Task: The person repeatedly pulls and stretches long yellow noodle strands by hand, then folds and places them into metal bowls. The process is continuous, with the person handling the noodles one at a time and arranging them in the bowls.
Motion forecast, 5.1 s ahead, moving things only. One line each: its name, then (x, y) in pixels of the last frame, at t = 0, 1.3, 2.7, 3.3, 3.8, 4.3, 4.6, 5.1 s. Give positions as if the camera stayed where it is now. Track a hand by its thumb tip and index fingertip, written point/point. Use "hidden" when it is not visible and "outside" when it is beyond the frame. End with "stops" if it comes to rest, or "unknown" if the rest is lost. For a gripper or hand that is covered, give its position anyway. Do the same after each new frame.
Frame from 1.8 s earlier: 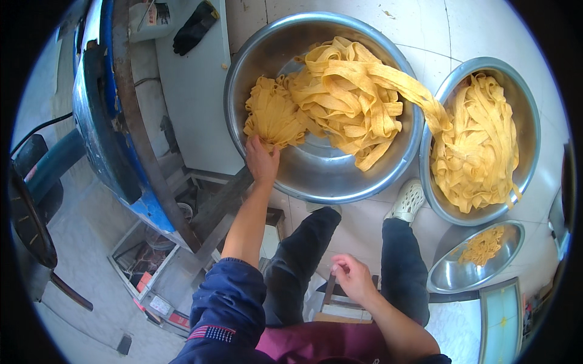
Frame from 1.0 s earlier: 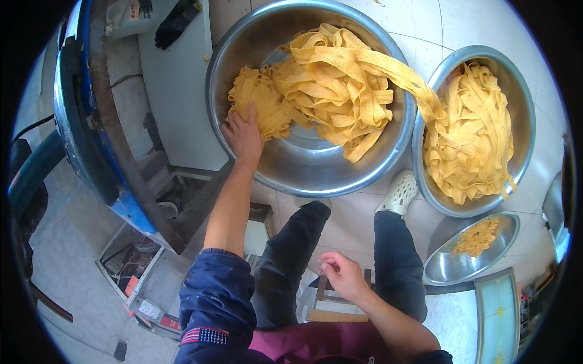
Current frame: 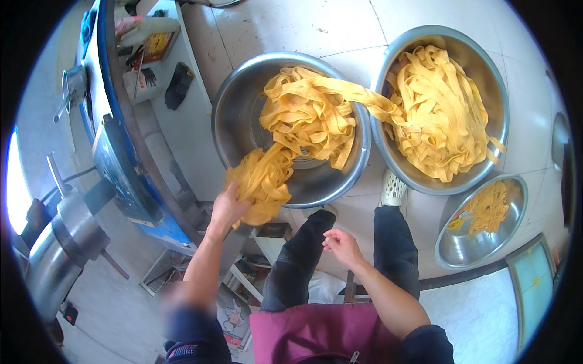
clump of yellow noodles: (259, 185) (320, 226) (344, 261) (309, 177) (306, 180) (306, 180) hidden hidden
bundle of long yellow noodle strands: hidden (291, 162) (242, 242) (195, 307) (210, 310) (200, 328) (215, 348) (170, 362)
left hand: (247, 201)/(239, 185) (286, 182)/(287, 188) (229, 267)/(228, 248) (185, 351)/(183, 314) (207, 351)/(196, 338) (211, 350)/(202, 330) outside/(199, 362) outside/(165, 363)
right hand: (328, 238)/(324, 236) (331, 238)/(322, 229) (354, 278)/(343, 259) (312, 179)/(317, 180) (195, 244)/(199, 251) (161, 332)/(162, 320) (215, 309)/(202, 301) (145, 356)/(136, 318)

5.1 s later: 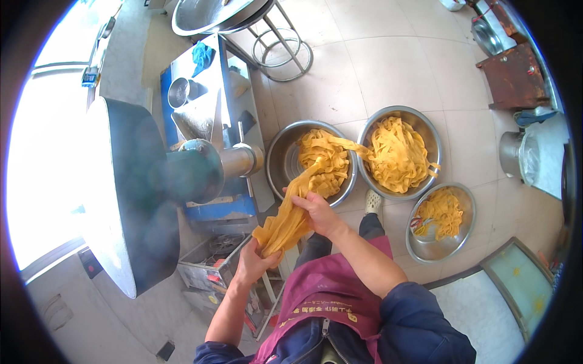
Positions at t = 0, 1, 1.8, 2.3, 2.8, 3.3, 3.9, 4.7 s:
bundle of long yellow noodle strands: (286, 223) (287, 209) (227, 261) (255, 279) (238, 277) (215, 262) (195, 302) (269, 284)
left hand: (282, 251)/(273, 235) (290, 228)/(286, 217) (212, 288)/(212, 280) (214, 329)/(212, 326) (189, 348)/(195, 352) (161, 303)/(159, 298) (123, 339)/(117, 336) (252, 325)/(255, 305)
right hand: (294, 197)/(285, 189) (280, 233)/(277, 228) (317, 216)/(317, 216) (303, 193)/(302, 199) (278, 195)/(273, 199) (332, 200)/(307, 192) (419, 189)/(388, 160) (264, 321)/(249, 303)

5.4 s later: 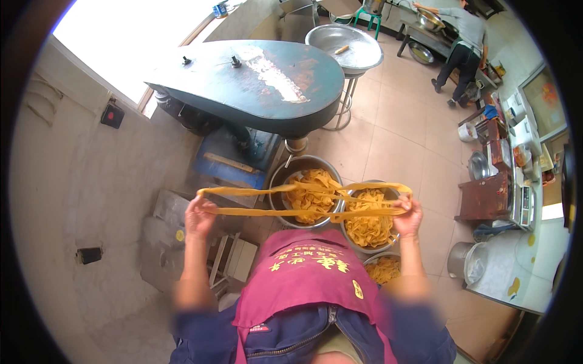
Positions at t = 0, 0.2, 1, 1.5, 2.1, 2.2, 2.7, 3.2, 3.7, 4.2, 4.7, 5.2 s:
bundle of long yellow noodle strands: (302, 200) (294, 207) (269, 207) (314, 182) (331, 195) (334, 194) (308, 201) (326, 200) (330, 185) (315, 162) (321, 151) (325, 169)
left hand: (200, 196)/(203, 193) (168, 199)/(171, 193) (131, 210)/(125, 183) (298, 196)/(305, 146) (312, 233)/(322, 213) (323, 234)/(331, 218) (313, 225)/(318, 225) (324, 181)/(334, 180) (314, 220)/(321, 209) (310, 187)/(322, 185) (324, 146)/(344, 131) (325, 173)/(330, 169)
right hand: (413, 198)/(409, 193) (423, 198)/(419, 188) (389, 209)/(389, 180) (330, 216)/(322, 179) (337, 204)/(325, 175) (333, 202)/(322, 173) (313, 173)/(306, 172) (325, 209)/(322, 202) (333, 165)/(318, 168) (326, 169)/(320, 132) (319, 189)/(310, 178) (328, 179)/(320, 170)

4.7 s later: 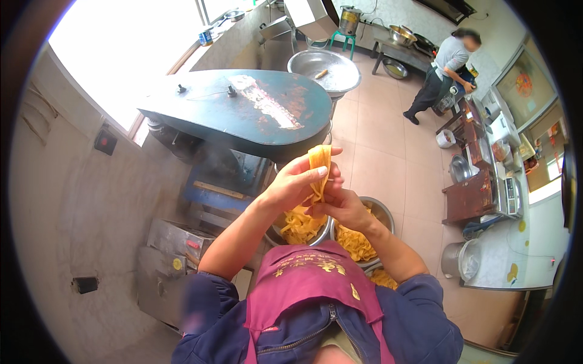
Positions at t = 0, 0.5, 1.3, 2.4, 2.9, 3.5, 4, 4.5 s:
bundle of long yellow noodle strands: (319, 171) (322, 188) (313, 208) (370, 191) (310, 204) (311, 218) (317, 208) (345, 181)
left hand: (324, 166)/(338, 152) (322, 191)/(325, 187) (224, 196)/(230, 192) (370, 223)/(361, 171) (182, 174)/(182, 151) (130, 171)/(125, 139) (297, 249)/(333, 202) (348, 149)/(348, 141)
right hand: (318, 205)/(309, 196) (326, 196)/(318, 188) (390, 199)/(385, 191) (371, 193)/(381, 171) (439, 203)/(436, 194) (467, 220)/(466, 214) (416, 232)/(393, 182) (374, 219)/(338, 156)

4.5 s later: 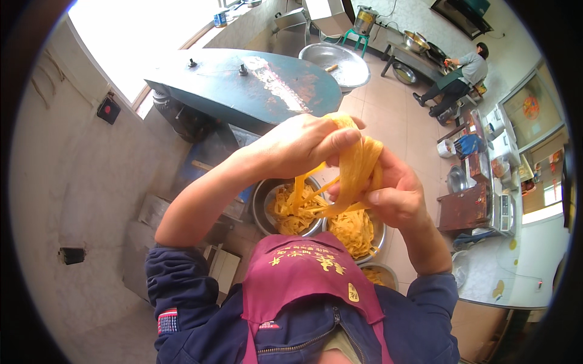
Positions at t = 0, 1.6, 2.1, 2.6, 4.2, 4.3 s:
bundle of long yellow noodle strands: (351, 164) (397, 215) (303, 161) (270, 204) (313, 170) (311, 166)
left hand: (357, 131)/(356, 127) (274, 244)/(275, 242) (239, 231)/(240, 229) (238, 253)/(235, 249) (294, 198)/(296, 194) (296, 194)/(298, 190)

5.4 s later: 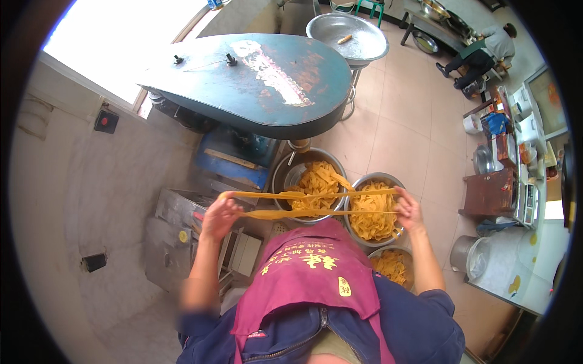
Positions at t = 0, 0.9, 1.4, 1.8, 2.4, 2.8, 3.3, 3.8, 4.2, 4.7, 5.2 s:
bundle of long yellow noodle strands: (310, 203) (296, 197) (293, 171) (313, 169) (345, 185) (346, 184) (313, 210) (311, 210) (322, 228) (339, 189) (361, 130)
left hand: (225, 201)/(233, 193) (188, 203)/(163, 171) (292, 192)/(287, 105) (317, 168)/(309, 102) (321, 215)/(322, 183) (303, 233)/(310, 216) (135, 195)/(134, 178) (125, 192)/(123, 170) (215, 203)/(224, 179) (296, 198)/(318, 166) (309, 220)/(316, 196)
right hand: (403, 192)/(395, 188) (461, 193)/(459, 175) (318, 216)/(309, 193) (318, 210)/(301, 203) (340, 203)/(326, 164) (344, 196)/(340, 150) (464, 191)/(457, 181) (466, 202)/(468, 175) (402, 246)/(411, 154) (345, 231)/(324, 132) (441, 270)/(318, 28)

